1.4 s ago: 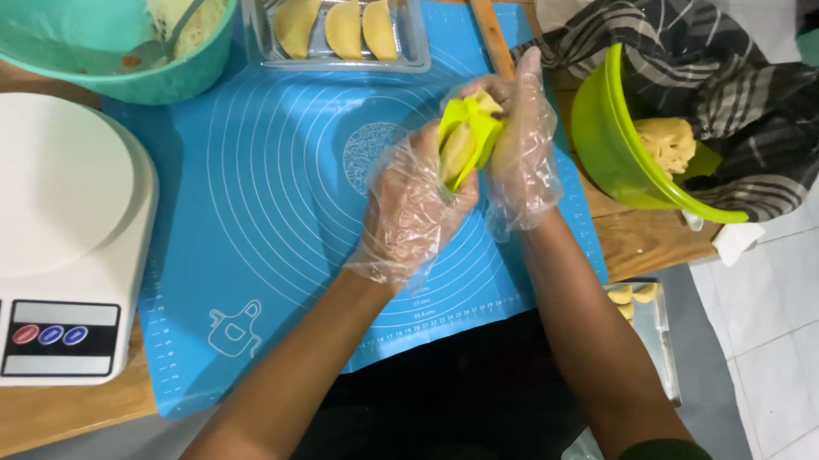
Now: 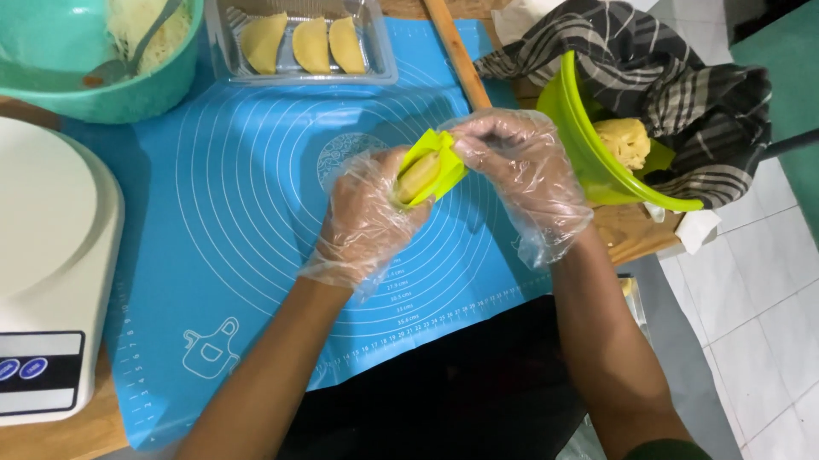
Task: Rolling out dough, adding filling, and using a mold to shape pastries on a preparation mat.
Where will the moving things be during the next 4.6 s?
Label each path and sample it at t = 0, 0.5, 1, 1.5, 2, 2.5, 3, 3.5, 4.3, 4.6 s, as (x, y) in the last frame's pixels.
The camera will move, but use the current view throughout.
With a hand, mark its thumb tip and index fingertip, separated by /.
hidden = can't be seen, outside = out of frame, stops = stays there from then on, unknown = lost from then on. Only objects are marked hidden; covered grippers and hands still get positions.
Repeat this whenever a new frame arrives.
lime green pastry mold: (431, 167) (429, 159) (392, 140) (392, 142) (351, 119) (435, 175) (457, 185) (505, 173) (437, 161) (429, 166)
half-moon filled pastry: (417, 176) (408, 165) hidden hidden hidden (427, 186) (445, 192) (499, 175) hidden hidden
strip of excess dough: hidden (455, 134) (441, 160) (402, 191) (408, 222) hidden hidden hidden hidden hidden
left hand: (437, 197)/(417, 155) (438, 192)/(414, 153) (417, 142)/(406, 132) (406, 148)/(398, 127) (375, 115)/(359, 107) (448, 201)/(425, 170) (452, 212)/(432, 168) (484, 255)/(470, 162) (447, 196)/(415, 125) (433, 201)/(403, 131)
right hand: (438, 143)/(440, 142) (458, 137)/(457, 137) (456, 170)/(456, 166) (412, 188)/(419, 119) (428, 223)/(418, 212) (484, 92)/(417, 147) (477, 107)/(439, 151) (527, 92)/(508, 130) (449, 179)/(448, 140) (433, 185)/(441, 139)

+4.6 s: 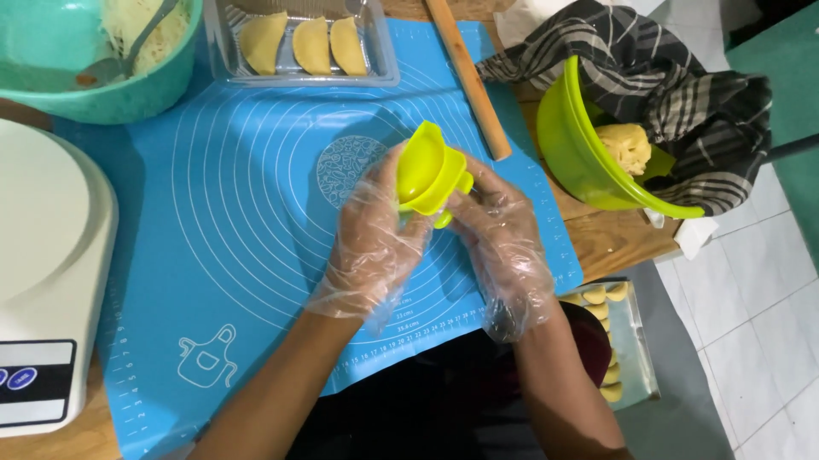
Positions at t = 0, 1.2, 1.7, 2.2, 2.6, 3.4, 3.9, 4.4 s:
lime green pastry mold: (431, 174) (403, 157) (458, 172) (451, 174) (426, 148) (387, 132) hidden hidden
half-moon filled pastry: hidden (432, 169) (431, 171) (431, 172) (431, 173) (428, 179) (513, 277) (673, 337)
left hand: (435, 209)/(405, 138) (392, 147)/(395, 163) (459, 206)/(462, 155) (458, 210)/(467, 168) (431, 180)/(422, 135) (373, 151)/(361, 109) unknown
right hand: (435, 194)/(444, 147) (463, 151)/(464, 126) (434, 163)/(442, 139) (452, 165)/(445, 148) (454, 167)/(443, 149) (490, 170)/(457, 145) (541, 268)/(498, 233) (686, 335)/(689, 328)

